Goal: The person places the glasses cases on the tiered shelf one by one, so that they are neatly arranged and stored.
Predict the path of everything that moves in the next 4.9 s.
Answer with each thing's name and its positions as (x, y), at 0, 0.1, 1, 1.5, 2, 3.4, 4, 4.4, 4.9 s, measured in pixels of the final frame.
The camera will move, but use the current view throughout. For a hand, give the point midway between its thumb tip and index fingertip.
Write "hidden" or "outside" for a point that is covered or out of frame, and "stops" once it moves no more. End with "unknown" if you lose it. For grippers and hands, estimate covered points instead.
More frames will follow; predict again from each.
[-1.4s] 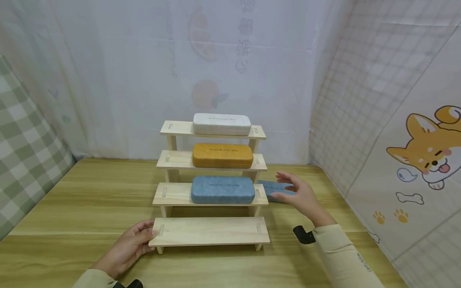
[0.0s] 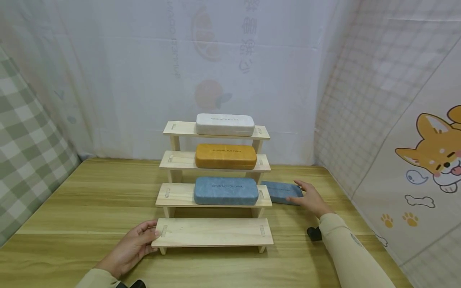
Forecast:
blue glasses case: (282, 193) (282, 193) (282, 192) (281, 193) (283, 193) (308, 195) (310, 203) (310, 207) (298, 220)
right hand: (295, 190) (295, 191) (297, 194) (297, 195) (299, 194) (330, 199) (335, 205) (335, 210) (323, 219)

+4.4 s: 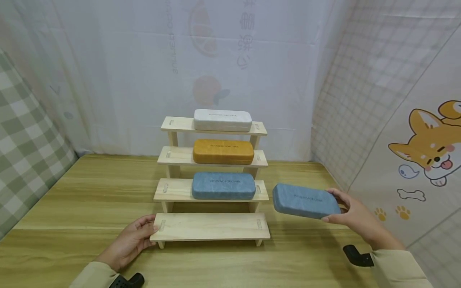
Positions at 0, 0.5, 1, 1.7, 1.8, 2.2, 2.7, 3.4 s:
blue glasses case: (306, 202) (294, 214) (276, 222) (251, 224) (249, 224) (238, 224) (229, 223) (223, 224)
right hand: (330, 204) (319, 213) (300, 222) (275, 222) (272, 222) (260, 222) (251, 222) (246, 223)

